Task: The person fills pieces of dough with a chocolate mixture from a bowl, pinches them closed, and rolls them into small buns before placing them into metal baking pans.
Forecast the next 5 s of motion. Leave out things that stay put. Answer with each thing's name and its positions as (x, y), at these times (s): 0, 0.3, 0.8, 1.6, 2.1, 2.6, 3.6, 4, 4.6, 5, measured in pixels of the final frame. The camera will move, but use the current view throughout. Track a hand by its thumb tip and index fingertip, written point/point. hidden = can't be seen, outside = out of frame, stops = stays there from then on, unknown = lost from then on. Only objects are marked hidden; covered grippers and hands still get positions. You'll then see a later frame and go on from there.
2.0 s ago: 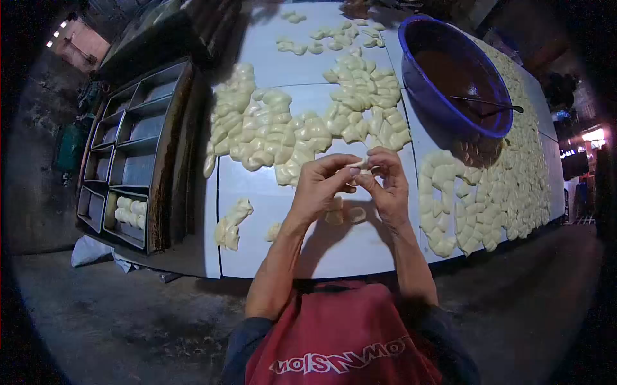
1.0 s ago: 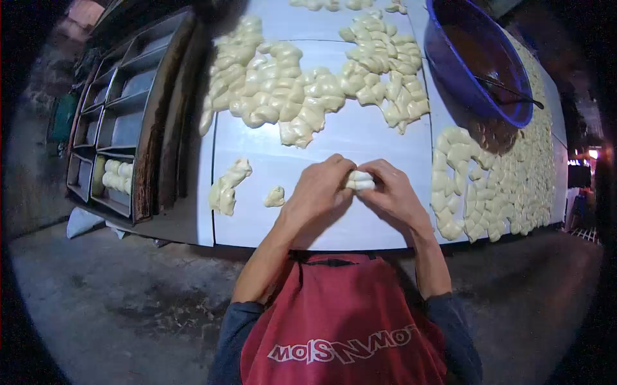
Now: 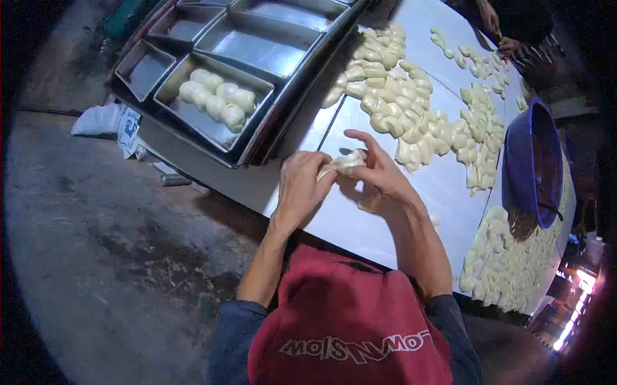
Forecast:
small filled dough bun: (347, 162) (345, 159) (408, 174) (516, 214) (545, 185) (528, 178) (483, 181) (472, 189) (470, 212) (458, 227)
left hand: (334, 174)/(327, 163) (341, 173)/(338, 146) (333, 173)/(335, 154) (506, 226)/(505, 176) (500, 215)/(501, 200) (497, 213)/(492, 203) (484, 183)/(479, 172) (472, 177)/(469, 178) (473, 219)/(473, 211) (461, 211)/(456, 202)
right hand: (350, 173)/(344, 138) (344, 166)/(342, 158) (406, 177)/(400, 163) (501, 210)/(502, 197) (546, 179)/(544, 178) (525, 179)/(522, 175) (478, 187)/(478, 181) (468, 205)/(473, 189) (473, 206)/(479, 207) (459, 236)/(463, 226)

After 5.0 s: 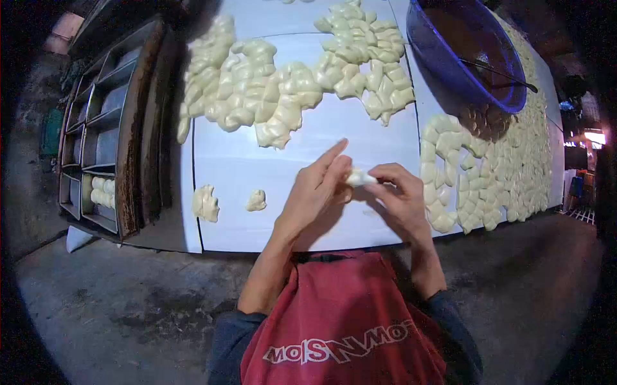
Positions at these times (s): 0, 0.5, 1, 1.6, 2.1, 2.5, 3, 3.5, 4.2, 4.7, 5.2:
small filled dough bun: (360, 178) (344, 179) hidden hidden hidden hidden hidden hidden hidden hidden hidden
small filled dough bun: (205, 203) (205, 203) (202, 205) (222, 194) (239, 186) (256, 148) (336, 145) (443, 117) (467, 60) (414, 108) (375, 134)
left hand: (344, 161)/(346, 150) (195, 212)/(187, 204) (188, 211)/(187, 202) (213, 206)/(196, 175) (229, 203)/(224, 193) (247, 201)/(216, 169) (314, 157)/(307, 133) (473, 130)/(448, 91) (416, 124)/(409, 113) (400, 103)/(405, 103) (376, 106)/(373, 106)
right hand: (368, 188)/(369, 173) (344, 187)/(348, 172) (203, 218)/(193, 192) (209, 205)/(216, 194) (223, 199)/(225, 195) (248, 157)/(246, 136) (324, 145)/(327, 139) (479, 116)/(458, 95) (466, 56)/(462, 58) (429, 108)/(422, 96) (375, 126)/(372, 116)

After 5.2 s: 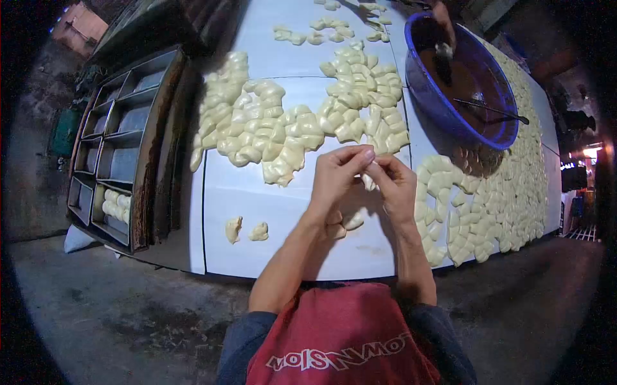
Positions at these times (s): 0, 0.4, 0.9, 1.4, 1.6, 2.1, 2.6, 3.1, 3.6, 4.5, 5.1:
small filled dough bun: (368, 177) (363, 173) (350, 196) (351, 210) (350, 220) hidden hidden hidden hidden hidden hidden
small filled dough bun: hidden hidden hidden hidden hidden hidden hidden (409, 143) (419, 151) (446, 164) (462, 110)
left hand: (369, 153)/(368, 152) (356, 171)/(361, 164) (345, 189)/(347, 180) (342, 239)/(338, 210) (339, 236)/(338, 212) (356, 237)/(358, 198) (393, 177)/(392, 160) (394, 141)/(404, 130) (402, 151)/(407, 140) (455, 170)/(446, 132) (428, 180)/(426, 160)
right hand: (368, 170)/(366, 161) (369, 174)/(372, 164) (354, 202)/(356, 183) (358, 224)/(354, 203) (355, 236)/(350, 215) (443, 201)/(447, 198) (427, 168)/(434, 163) (420, 140)/(419, 137) (425, 151)/(426, 146) (446, 168)/(454, 160) (463, 95)/(462, 96)

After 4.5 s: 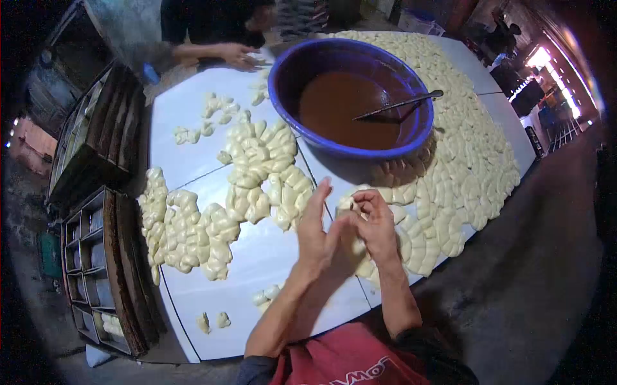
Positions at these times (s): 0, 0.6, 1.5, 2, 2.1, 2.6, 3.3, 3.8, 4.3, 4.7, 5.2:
small filled dough bun: (348, 205) (356, 132) (310, 186) (272, 234) (269, 236) (269, 250) (308, 280) stops
small filled dough bun: hidden hidden hidden hidden hidden hidden hidden (303, 198) (315, 213) (315, 210) (329, 219)
left hand: (349, 214)/(324, 181) (335, 230)/(330, 209) (287, 202)/(304, 191) (263, 244)/(263, 233) (261, 244)/(259, 233) (264, 261)/(265, 247) (261, 277)/(255, 262) (278, 233)/(272, 222) (290, 209)/(291, 189) (301, 223)/(303, 204) (322, 237)/(309, 200)
right hand: (345, 212)/(353, 198) (347, 119)/(350, 117) (302, 164)/(301, 161) (277, 248)/(270, 234) (272, 247)/(267, 236) (271, 267)/(268, 255) (309, 283)/(308, 276) (297, 204)/(311, 195) (308, 223)/(313, 206) (311, 217)/(310, 208) (339, 219)/(327, 204)

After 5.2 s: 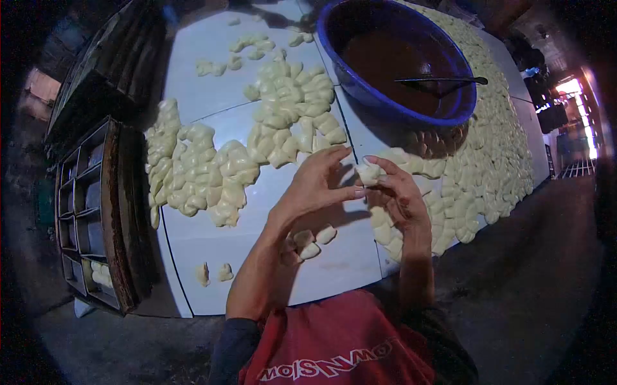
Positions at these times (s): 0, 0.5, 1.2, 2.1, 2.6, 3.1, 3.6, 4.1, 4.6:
small filled dough bun: (368, 174) (374, 169) (389, 98) (343, 152) (303, 163) (297, 168) (300, 191) (316, 228) (315, 238)
left hand: (357, 193)/(348, 151) (378, 172)/(343, 125) (363, 178)/(357, 159) (321, 152)/(331, 151) (300, 158)/(301, 151) (292, 172)/(294, 159) (295, 188)/(296, 183) (313, 262)/(297, 221) (310, 254)/(304, 235)
right hand: (380, 176)/(369, 158) (370, 175)/(373, 159) (388, 102)/(389, 99) (359, 136)/(353, 131) (309, 167)/(304, 155) (301, 174)/(301, 165) (301, 182)/(303, 174) (326, 228)/(320, 213) (324, 252)/(313, 232)

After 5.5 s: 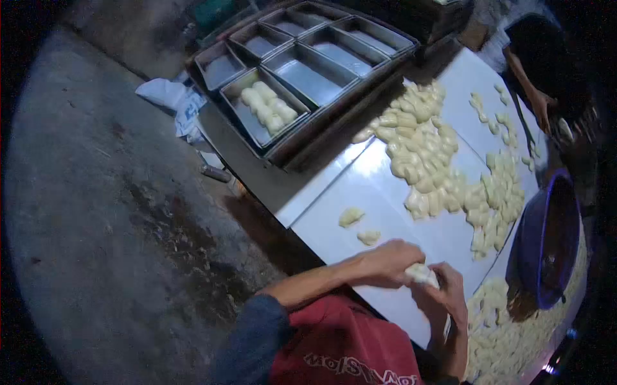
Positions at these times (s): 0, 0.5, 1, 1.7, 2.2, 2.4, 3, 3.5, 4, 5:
cluster of dough buns: (417, 273) (295, 53) (311, 77) (317, 77) stops
stretchy clump of dough pieces: (422, 201) (422, 201) (422, 201) (422, 201) (426, 197) (428, 212) (419, 218) (426, 237) (418, 225) (423, 238)
left hand: (410, 281)/(417, 266) (286, 66)/(308, 42) (285, 77)/(307, 56) (414, 210)/(407, 193) (428, 205)/(413, 193) (418, 228)/(408, 225) (441, 195)/(452, 193) (435, 190)/(446, 187) (437, 197)/(447, 186) (440, 225)/(450, 228)
right hand: (423, 285)/(430, 269) (302, 70)/(321, 50) (369, 79)/(382, 70) (459, 219)/(458, 226) (435, 199)/(437, 210) (431, 228)/(430, 236) (441, 201)/(443, 208) (435, 267)/(438, 267) (431, 205)/(437, 212) (446, 238)/(449, 239)

